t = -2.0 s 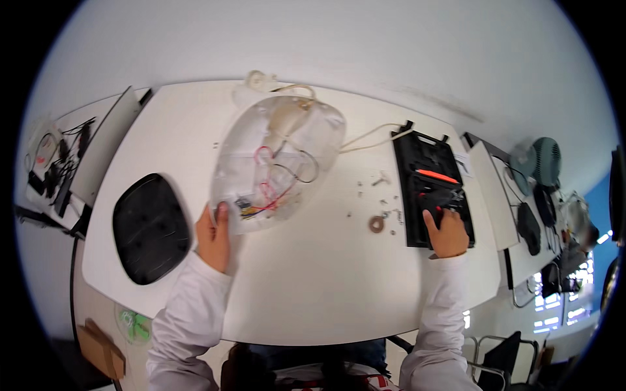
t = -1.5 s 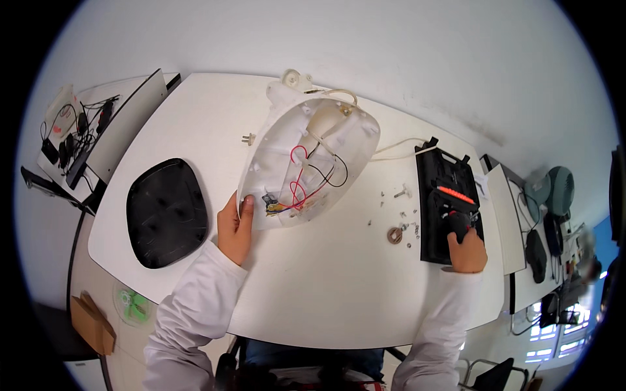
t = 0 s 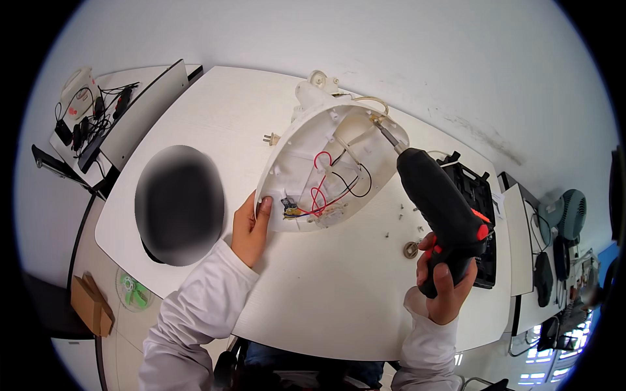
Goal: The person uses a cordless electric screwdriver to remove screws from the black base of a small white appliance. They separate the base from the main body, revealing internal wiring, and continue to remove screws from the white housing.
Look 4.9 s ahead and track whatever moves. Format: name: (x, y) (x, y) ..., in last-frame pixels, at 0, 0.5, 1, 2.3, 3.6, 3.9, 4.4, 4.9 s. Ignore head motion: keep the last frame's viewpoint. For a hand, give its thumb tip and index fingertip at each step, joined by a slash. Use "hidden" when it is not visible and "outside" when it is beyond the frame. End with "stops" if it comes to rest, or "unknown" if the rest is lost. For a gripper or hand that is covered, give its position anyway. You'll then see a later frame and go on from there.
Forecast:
black and red cordless screwdriver: (445, 208) (443, 209) (439, 206) (437, 198) (468, 238) (467, 286) (439, 280) (432, 271)
small metal screw: hidden hidden hidden hidden (410, 136) (426, 228) (400, 234) (398, 233)
right hand: (434, 267)/(440, 228) (432, 269)/(439, 228) (429, 265)/(433, 224) (431, 259)/(427, 228) (466, 297)/(453, 255) (468, 325)/(458, 302) (443, 309)/(430, 299) (431, 304)/(438, 283)

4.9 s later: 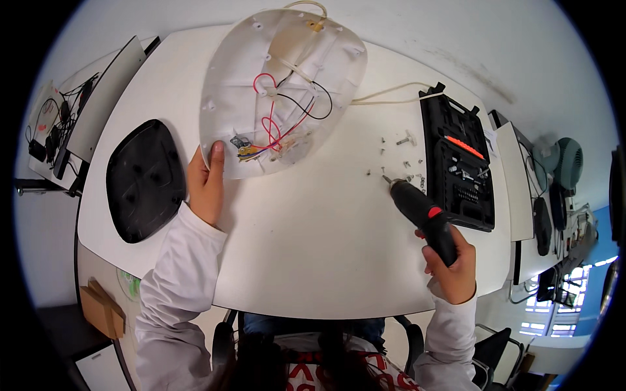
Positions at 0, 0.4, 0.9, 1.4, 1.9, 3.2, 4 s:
white fan housing with wiring: (281, 93) (277, 92) (281, 89) (259, 74) (246, 71) stops
black and red cordless screwdriver: (424, 212) (442, 211) (541, 163) (521, 129) (408, 154) (395, 142) (368, 169)
left hand: (218, 145)/(228, 145) (223, 145)/(231, 145) (216, 141)/(229, 141) (202, 133)/(222, 131) (199, 133)/(219, 129) (206, 148)/(220, 130) (214, 151)/(224, 129)
right hand: (426, 251)/(432, 226) (446, 260)/(451, 230) (485, 281)/(495, 182) (478, 226)/(483, 164) (441, 221)/(445, 140) (424, 205)/(428, 127) (401, 225)/(406, 142)

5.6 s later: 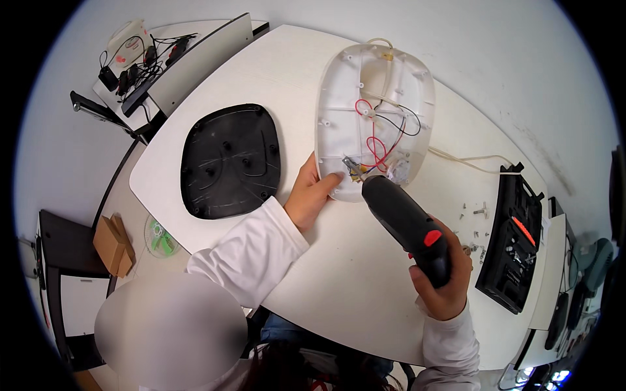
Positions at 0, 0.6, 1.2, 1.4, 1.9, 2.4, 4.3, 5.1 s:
black and red cordless screwdriver: (407, 221) (408, 214) (412, 215) (414, 212) (416, 212) (416, 213) (412, 219) (427, 215)
left hand: (339, 178)/(341, 147) (336, 180)/(333, 142) (337, 180)/(336, 144) (336, 180)/(335, 143) (345, 173)/(341, 146) (347, 167)/(343, 145) unknown
right hand: (412, 271)/(429, 219) (409, 269)/(425, 218) (418, 262)/(428, 220) (421, 261)/(430, 219) (420, 263)/(431, 221) (424, 262)/(432, 221) (414, 271)/(432, 223) (426, 271)/(439, 225)

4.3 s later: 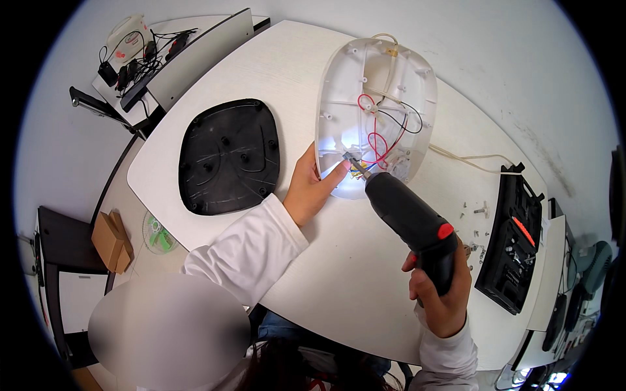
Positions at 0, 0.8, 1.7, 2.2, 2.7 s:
black and red cordless screwdriver: (413, 217) (428, 213) (485, 235) (489, 237) (541, 263)
small metal screw: (347, 155) (348, 155) (348, 159) (348, 162) (438, 253)
right hand: (414, 270)/(433, 221) (427, 270)/(439, 223) (493, 276)/(477, 249) (497, 277)/(482, 254) (529, 299)/(525, 275)

